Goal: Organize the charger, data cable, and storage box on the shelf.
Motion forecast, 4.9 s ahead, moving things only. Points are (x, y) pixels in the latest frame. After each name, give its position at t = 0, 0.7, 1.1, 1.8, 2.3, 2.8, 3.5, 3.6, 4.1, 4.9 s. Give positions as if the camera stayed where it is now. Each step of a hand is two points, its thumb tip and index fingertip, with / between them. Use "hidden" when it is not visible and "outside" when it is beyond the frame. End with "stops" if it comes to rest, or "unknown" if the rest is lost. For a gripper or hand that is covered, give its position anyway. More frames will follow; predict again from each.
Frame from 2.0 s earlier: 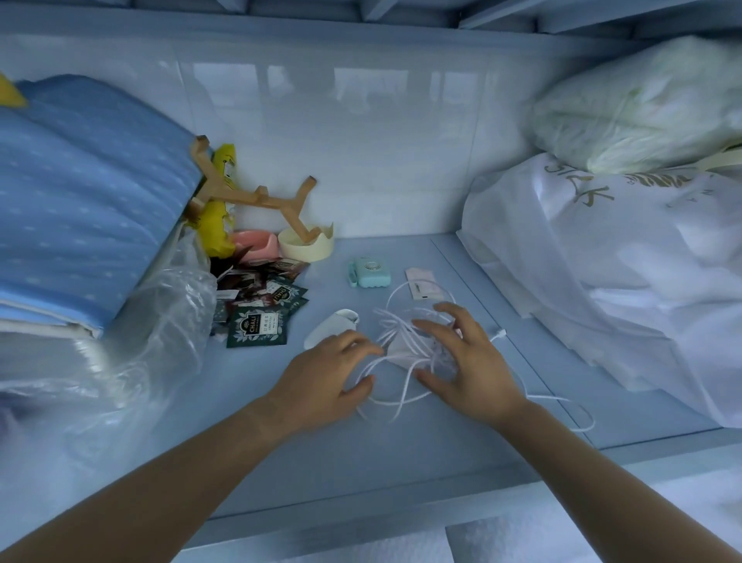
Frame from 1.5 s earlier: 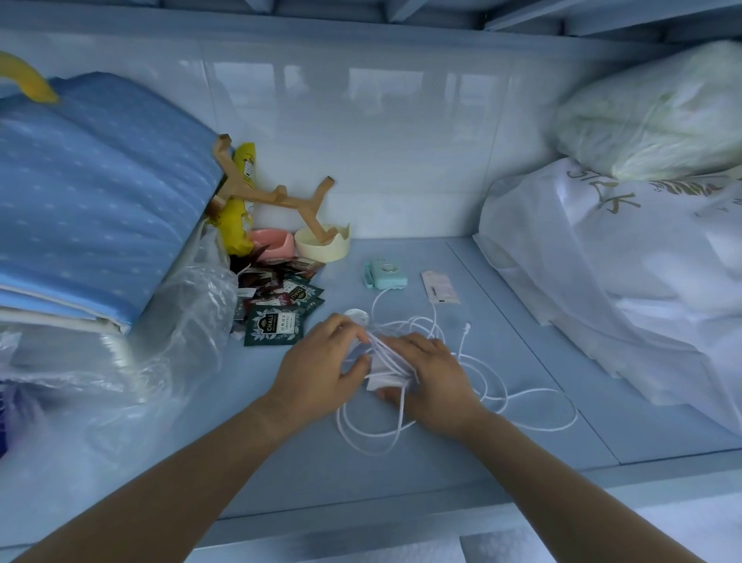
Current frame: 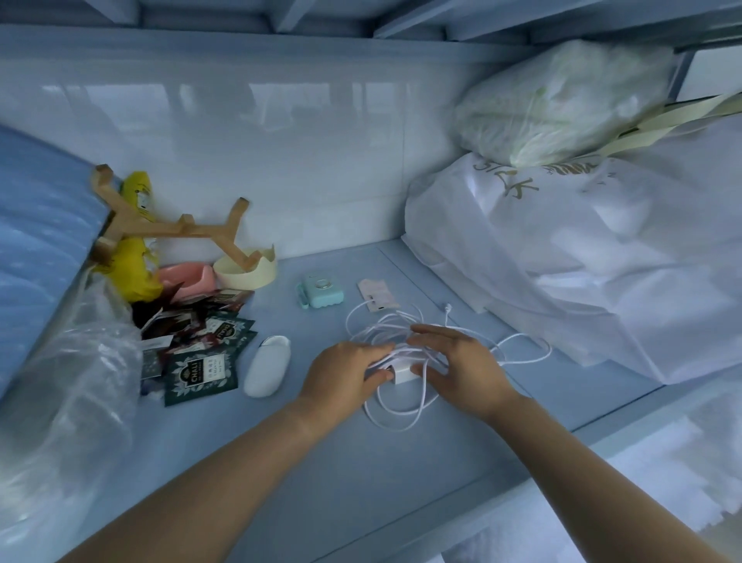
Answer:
white charger with tangled cable: (403, 362) (442, 339) (422, 334) (442, 334) (454, 330) stops
small flat white packet: (377, 295) (377, 295) (377, 295) (377, 295) (377, 295) (377, 295) (357, 305) (348, 317) (323, 352) (321, 347)
white oval case: (267, 367) (267, 367) (267, 367) (267, 367) (267, 367) (267, 367) (267, 367) (267, 367) (269, 346) (298, 357)
left hand: (394, 371)/(399, 345) (439, 331)/(429, 312) (395, 325)/(391, 307) (407, 333)/(405, 315) (377, 333)/(377, 317) (336, 326)/(334, 313) (326, 337)/(324, 319) (320, 340)/(319, 322) (289, 382)/(292, 349) (328, 388)/(321, 353)
right hand: (414, 368)/(407, 343) (464, 339)/(428, 314) (432, 333)/(407, 309) (449, 323)/(437, 311) (398, 316)/(389, 299) (352, 321)/(345, 298) (353, 332)/(347, 325) (347, 344)/(336, 333) (340, 373)/(326, 355) (331, 386)/(336, 355)

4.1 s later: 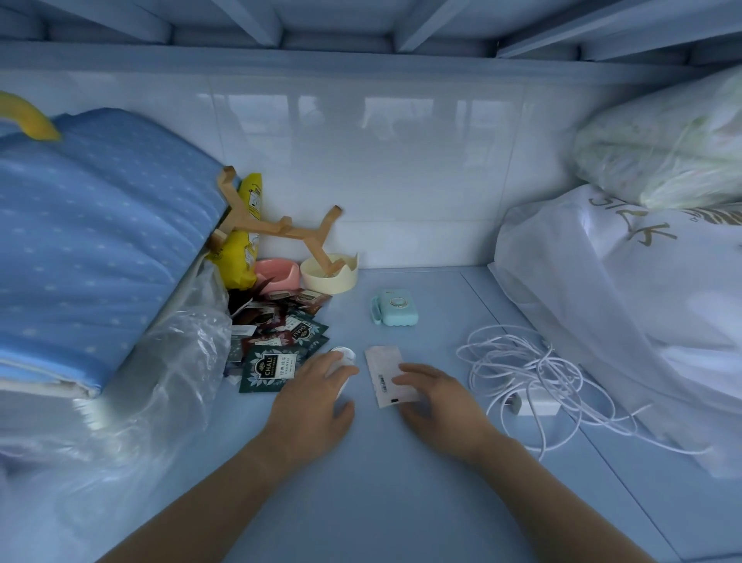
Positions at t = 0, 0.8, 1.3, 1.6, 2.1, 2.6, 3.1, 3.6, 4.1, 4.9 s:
small flat white packet: (390, 375) (388, 369) (387, 366) (384, 364) (356, 402) (381, 363) (379, 365) (379, 365) (379, 366) hidden
white oval case: (342, 366) (375, 384) (363, 378) (368, 363) (367, 381) (359, 398) (359, 394) (356, 389) (355, 391) (361, 408)
mint green case with strap: (397, 308) (397, 308) (397, 308) (397, 308) (393, 309) (393, 307) (398, 309) (408, 312) (411, 329) (426, 373)
left hand: (352, 398)/(360, 366) (389, 416)/(388, 377) (373, 405)/(377, 367) (380, 363)/(380, 335) (393, 349)/(394, 338) (369, 353)/(385, 349) (364, 358)/(386, 351) (369, 360)/(386, 348) (367, 363)/(385, 353) (387, 372)/(397, 355)
right hand: (403, 402)/(391, 379) (392, 414)/(402, 382) (401, 404)/(386, 368) (406, 349)/(405, 325) (394, 331)/(394, 301) (390, 335)/(384, 310) (397, 341)/(384, 316) (395, 342)/(392, 308) (400, 352)/(396, 329) (424, 394)/(422, 365)

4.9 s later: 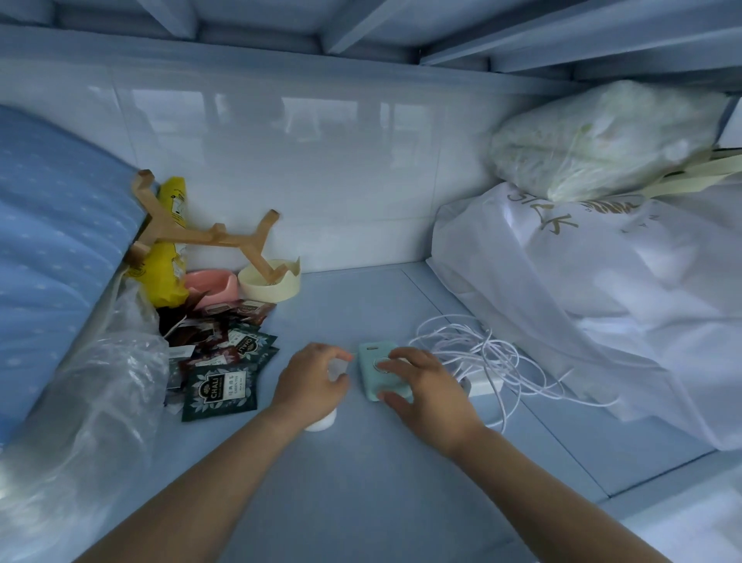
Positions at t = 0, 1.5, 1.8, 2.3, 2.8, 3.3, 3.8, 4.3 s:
white charger with tangled cable: (485, 363) (420, 347) (420, 343) (432, 347) (435, 355) (437, 349) (433, 351) (431, 349)
white oval case: (323, 416) (334, 390) (330, 386) (337, 382) (352, 409) (352, 403) (354, 401) (358, 380)
left hand: (344, 375)/(352, 357) (345, 400)/(349, 369) (347, 411)/(343, 375) (332, 396)/(345, 366) (349, 386)/(340, 366) (359, 392)/(338, 349) (366, 390)/(337, 345) (367, 388)/(355, 342)
right hand: (383, 391)/(379, 363) (384, 384)/(381, 344) (362, 404)/(372, 339) (359, 395)/(373, 344) (375, 406)/(380, 352) (383, 397)/(388, 350) (389, 404)/(411, 348) (374, 399)/(411, 359)

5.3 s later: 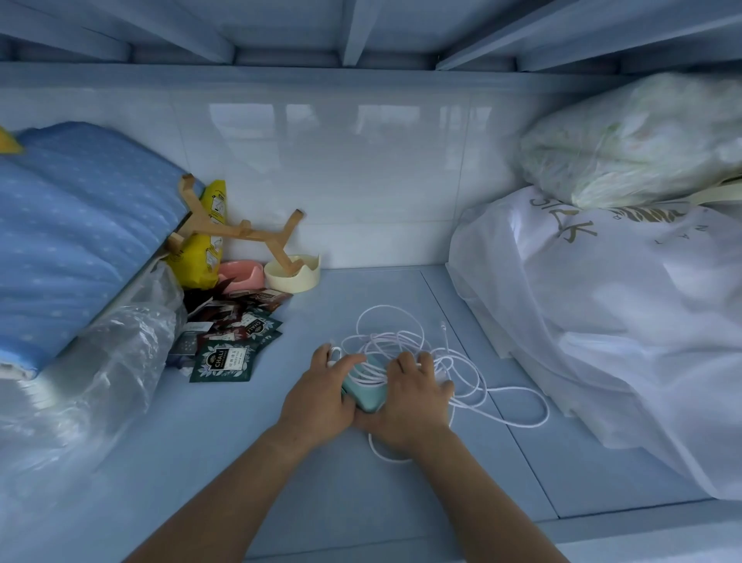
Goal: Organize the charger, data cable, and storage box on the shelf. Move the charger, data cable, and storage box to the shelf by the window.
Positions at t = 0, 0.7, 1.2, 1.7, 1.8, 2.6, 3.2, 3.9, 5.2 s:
white charger with tangled cable: (406, 355) (406, 367) (433, 403) (495, 442) (519, 460) hidden hidden hidden hidden
small flat white packet: hidden hidden (347, 364) (368, 389) (387, 406) hidden hidden hidden hidden
white oval case: (336, 358) (335, 369) (344, 390) (367, 410) (386, 425) hidden hidden hidden hidden
mint green case with strap: (366, 387) (366, 396) (381, 425) (409, 477) (425, 504) hidden hidden hidden hidden
left hand: (347, 393)/(364, 352) (341, 405)/(366, 366) (339, 422)/(372, 386) (350, 464)/(389, 431) (367, 486)/(409, 458) unknown
right hand: (349, 405)/(390, 367) (345, 416)/(395, 377) (349, 446)/(415, 420) (363, 499)/(443, 488) (376, 527)/(464, 518) unknown

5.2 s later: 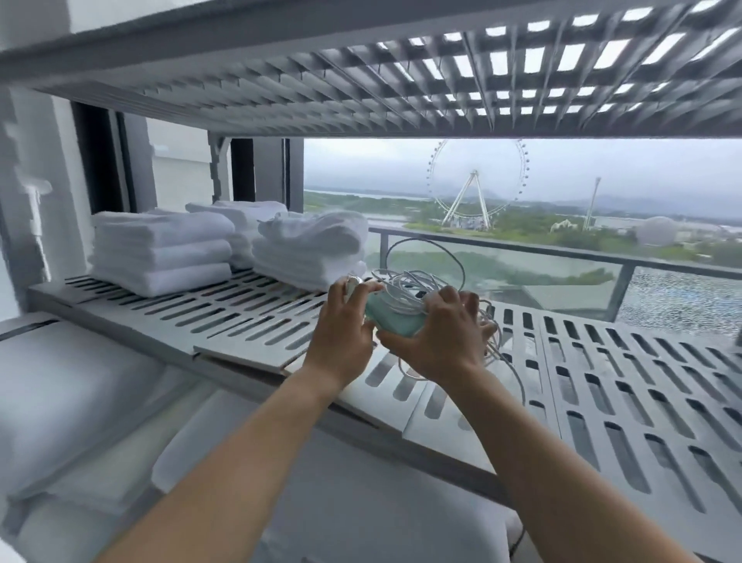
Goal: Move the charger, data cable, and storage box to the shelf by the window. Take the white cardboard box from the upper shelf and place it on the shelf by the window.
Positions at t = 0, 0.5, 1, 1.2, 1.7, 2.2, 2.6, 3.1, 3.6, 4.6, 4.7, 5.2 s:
white charger with tangled cable: (415, 290) (421, 323) (420, 325) (418, 323) (448, 330) (453, 330) (469, 345) (434, 321) stops
white oval case: (352, 290) (375, 327) (386, 350) (384, 350) (381, 345) (384, 342) (384, 336) (377, 326) stops
mint green case with strap: (394, 313) (409, 333) (408, 342) (407, 344) (403, 342) (402, 340) (405, 341) (419, 341) stops
left hand: (367, 320)/(381, 283) (388, 326)/(380, 291) (398, 335)/(384, 306) (401, 332)/(384, 303) (402, 355)/(389, 310) (403, 350)/(403, 304) (403, 345)/(408, 307) (243, 307)/(249, 263) outside outside outside outside
right hand: (377, 330)/(419, 314) (392, 339)/(415, 317) (407, 335)/(410, 309) (407, 333)/(410, 309) (403, 332)/(411, 306) (409, 333)/(412, 325) (410, 323)/(411, 311) (253, 294)/(253, 275) outside/(0, 188) outside outside outside

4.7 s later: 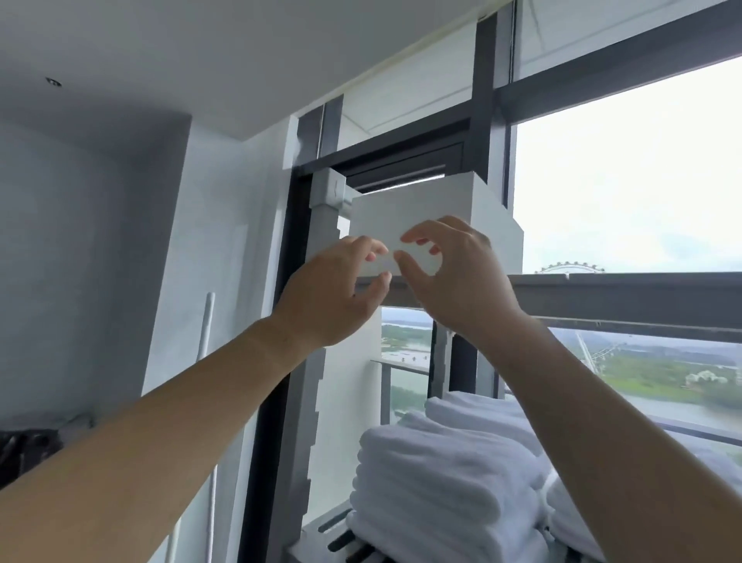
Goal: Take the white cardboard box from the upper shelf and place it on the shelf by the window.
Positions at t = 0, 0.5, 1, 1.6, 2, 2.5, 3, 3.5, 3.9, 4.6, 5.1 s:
white cardboard box: (435, 226) (435, 226) (430, 249) (416, 237) (394, 234) (304, 302) outside hidden hidden hidden hidden
left hand: (389, 270)/(388, 250) (398, 202)/(399, 186) (407, 205)/(405, 188) (395, 157)/(397, 138) (369, 152)/(364, 120) (242, 274)/(236, 251) unknown
right hand: (396, 249)/(401, 237) (397, 182)/(403, 175) (405, 202)/(408, 189) (401, 169)/(401, 149) (363, 161)/(369, 129) (263, 304)/(256, 229) unknown

